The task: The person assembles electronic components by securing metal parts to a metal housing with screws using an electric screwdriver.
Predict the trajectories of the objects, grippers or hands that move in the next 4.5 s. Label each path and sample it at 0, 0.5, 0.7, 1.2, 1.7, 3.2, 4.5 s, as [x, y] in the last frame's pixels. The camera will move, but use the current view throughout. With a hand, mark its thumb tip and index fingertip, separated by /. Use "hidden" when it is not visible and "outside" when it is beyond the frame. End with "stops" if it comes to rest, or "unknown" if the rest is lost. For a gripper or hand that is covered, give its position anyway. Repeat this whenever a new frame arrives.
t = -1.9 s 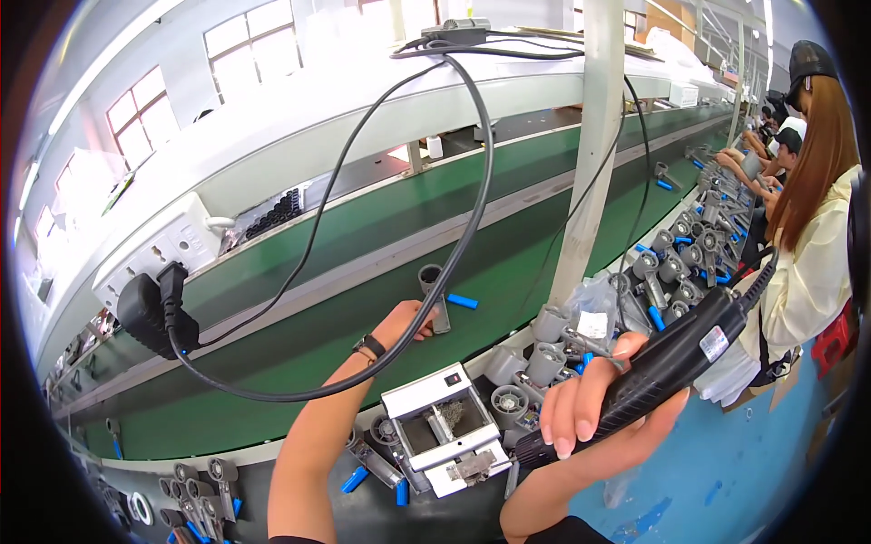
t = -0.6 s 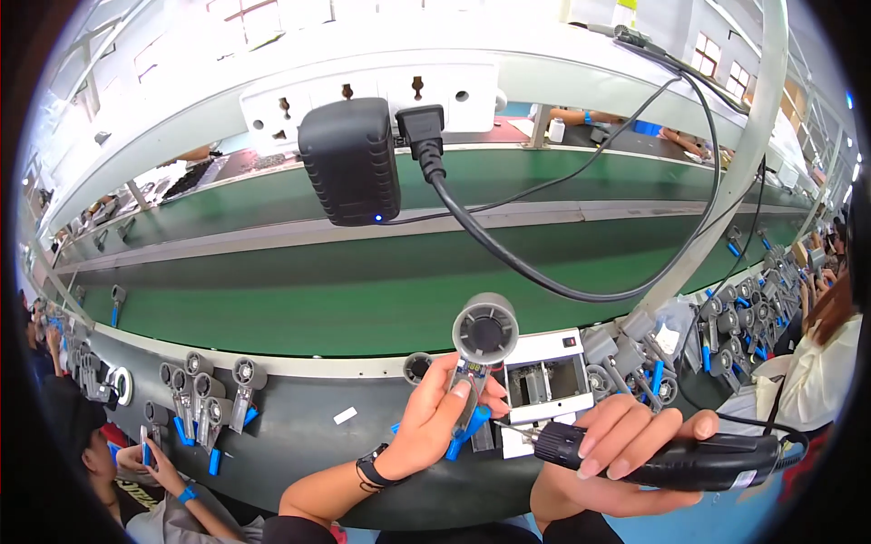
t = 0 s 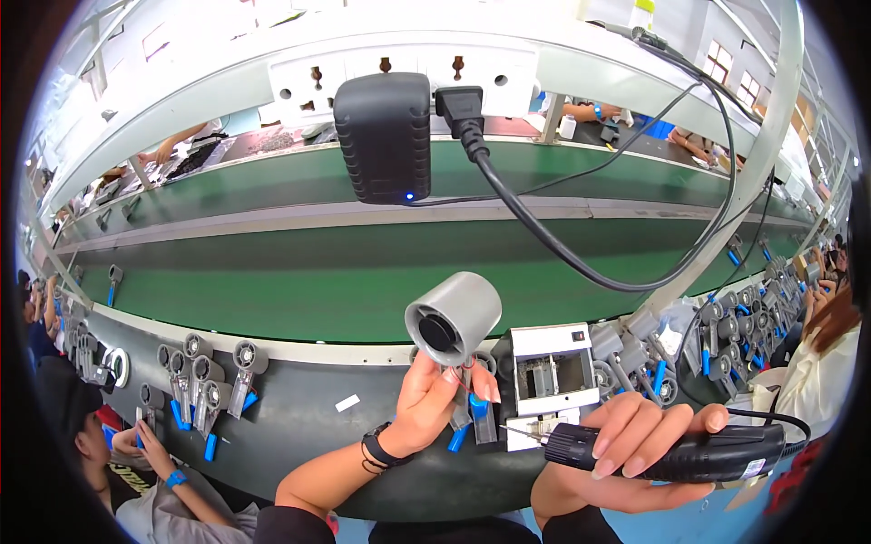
black electric screwdriver: [670, 453] [669, 444] [668, 439] [641, 469] [614, 477] [651, 471] [682, 446]
gray fan housing with blue battery: [456, 340] [451, 327] [479, 336] [504, 361] [497, 360] [466, 331] [397, 295]
left hand: [456, 369]/[470, 339] [448, 358]/[474, 339] [467, 362]/[483, 343] [484, 390]/[499, 376] [489, 393]/[503, 371] [480, 351]/[479, 342] [447, 352]/[441, 348]
right hand: [710, 488]/[716, 412] [715, 475]/[717, 399] [710, 469]/[709, 392] [657, 523]/[684, 431] outside/[669, 453] [665, 527]/[701, 427] [709, 477]/[708, 407]

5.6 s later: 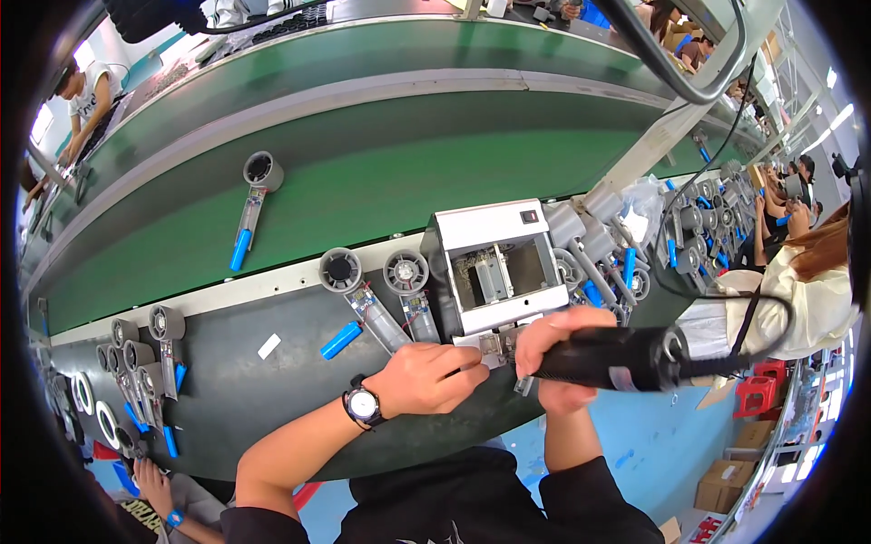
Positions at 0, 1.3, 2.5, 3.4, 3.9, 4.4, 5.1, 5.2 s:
black electric screwdriver: [612, 359] [617, 317] [751, 318] [726, 276] [716, 281] [709, 281] [697, 296] [683, 299]
left hand: [469, 376]/[482, 371] [481, 381]/[486, 369] [432, 384]/[436, 375] [420, 395]/[413, 375] [424, 386]/[412, 377] [415, 376]/[409, 368] [407, 364]/[406, 356] [405, 362]/[404, 356]
right hand: [589, 408]/[565, 316] [634, 362]/[569, 288] [756, 425]/[611, 262] [746, 357]/[620, 228] [736, 366]/[622, 233] [734, 369]/[617, 235] [713, 400]/[565, 239] [698, 406]/[542, 245]

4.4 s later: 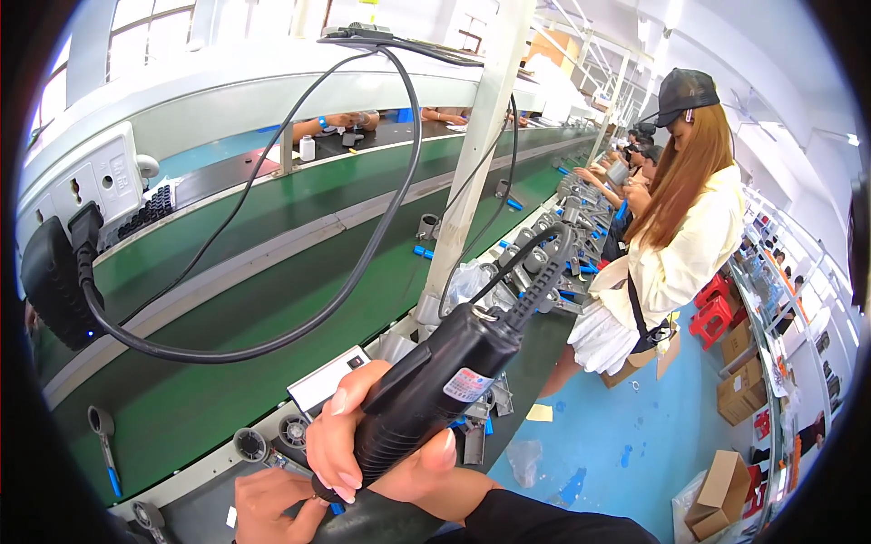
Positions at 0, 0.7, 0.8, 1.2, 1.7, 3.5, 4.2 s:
black electric screwdriver: [419, 394] [410, 409] [403, 413] [335, 432] [429, 423] [410, 434] [413, 425]
left hand: [322, 502]/[314, 498] [312, 496]/[306, 491] [310, 495]/[305, 491] [309, 508]/[302, 507] [292, 502]/[282, 496] [272, 492]/[297, 510] [282, 491]/[276, 485]
right hand: [485, 437]/[335, 396] [449, 470]/[311, 408] [441, 476]/[303, 414] [369, 497]/[254, 437] [499, 446]/[392, 415] [479, 426]/[410, 421] [473, 404]/[412, 408]

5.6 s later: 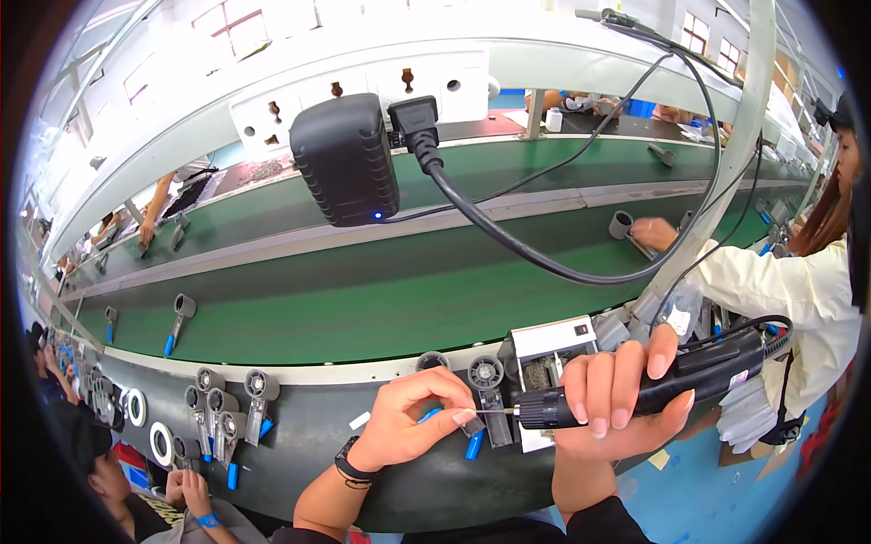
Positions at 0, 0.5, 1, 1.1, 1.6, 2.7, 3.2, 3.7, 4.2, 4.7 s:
black electric screwdriver: [646, 388] [650, 386] [643, 384] [635, 386] [648, 396] [647, 399] [644, 414] [643, 408] [670, 414] [671, 416]
left hand: [467, 413]/[468, 406] [472, 414]/[474, 407] [473, 413]/[474, 407] [480, 419]/[481, 412] [470, 400]/[470, 401] [469, 398]/[469, 397] [471, 396]/[474, 395] [469, 399]/[481, 403] [466, 411]/[475, 415] [456, 396]/[467, 414]
right hand: [696, 391]/[661, 368] [699, 395]/[677, 361] [694, 385]/[667, 359] [688, 387]/[661, 359] [699, 407]/[680, 370] [694, 419]/[675, 378] [682, 452]/[674, 398] [684, 438]/[671, 391] [697, 447]/[677, 401] [702, 449]/[682, 404]

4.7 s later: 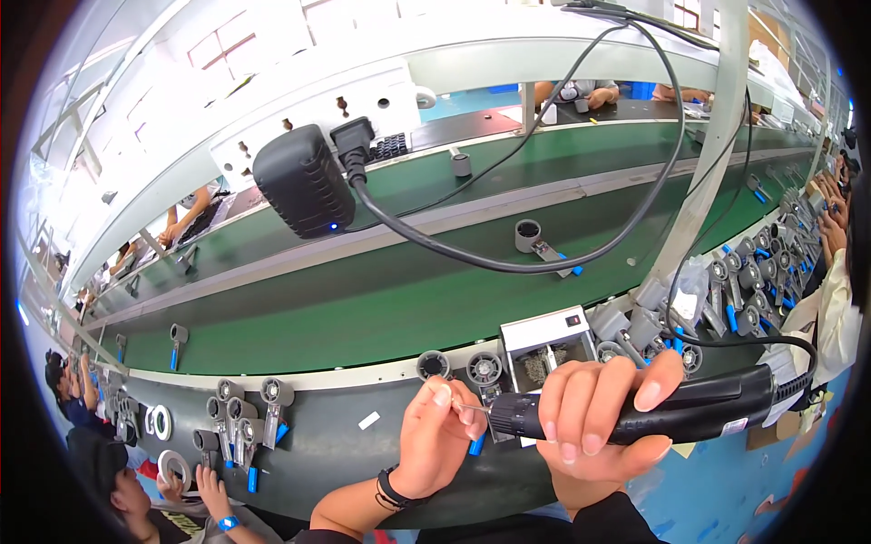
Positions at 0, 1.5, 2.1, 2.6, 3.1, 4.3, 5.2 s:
black electric screwdriver: [637, 411] [627, 385] [705, 376] [719, 374] [683, 385] [568, 444] [548, 452]
gray fan housing with blue battery: [539, 246] [539, 246] [539, 246] [480, 246] [396, 297] [411, 351] [402, 354]
left hand: [440, 391]/[452, 408] [455, 408]/[465, 408] [477, 285]/[477, 295] [464, 265]/[464, 266] [410, 329]/[413, 309] [449, 392]/[450, 361] [448, 395]/[451, 363]
right hand: [673, 449]/[650, 397] [674, 387]/[640, 357] [749, 374]/[731, 345] [760, 365]/[749, 336] [736, 387]/[723, 353] [560, 502]/[590, 430] [533, 514]/[570, 444]

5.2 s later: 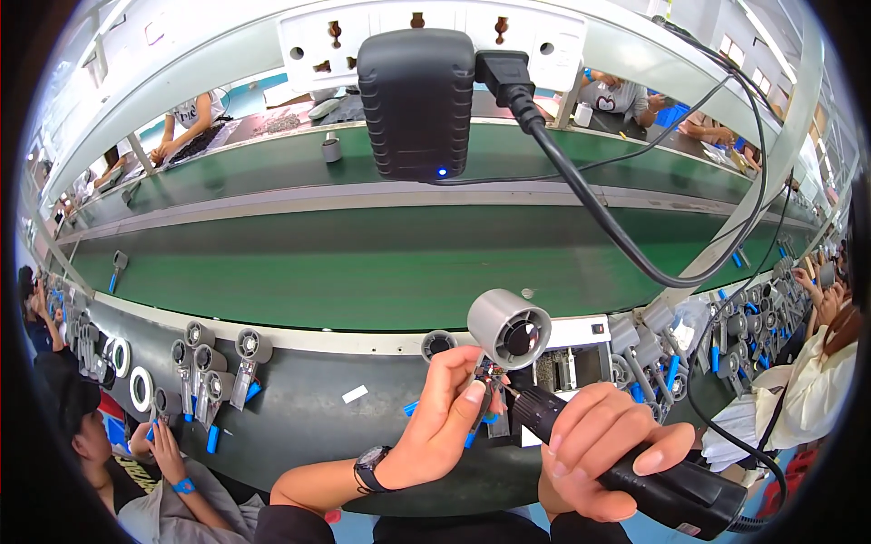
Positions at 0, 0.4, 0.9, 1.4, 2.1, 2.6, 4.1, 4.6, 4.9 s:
black electric screwdriver: [629, 462] [637, 458] [641, 453] [634, 455] [615, 466] [611, 473] [692, 445] [655, 457] [651, 458]
gray fan housing with blue battery: [498, 351] [504, 349] [504, 351] [503, 353] [488, 354] [491, 349] [407, 276] stops
left hand: [481, 389]/[485, 353] [483, 387]/[487, 351] [482, 388]/[486, 352] [483, 390]/[487, 354] [478, 383]/[486, 355] [469, 370]/[480, 349] [519, 469]/[512, 465] [521, 471]/[493, 467] [522, 472]/[494, 467]
right hand: [612, 523]/[649, 455] [623, 517]/[658, 448] [640, 508]/[667, 443] [627, 511]/[663, 442] [589, 510]/[626, 451] [575, 512]/[618, 448] [692, 482]/[698, 410] [652, 475]/[657, 434] [639, 477]/[649, 432]

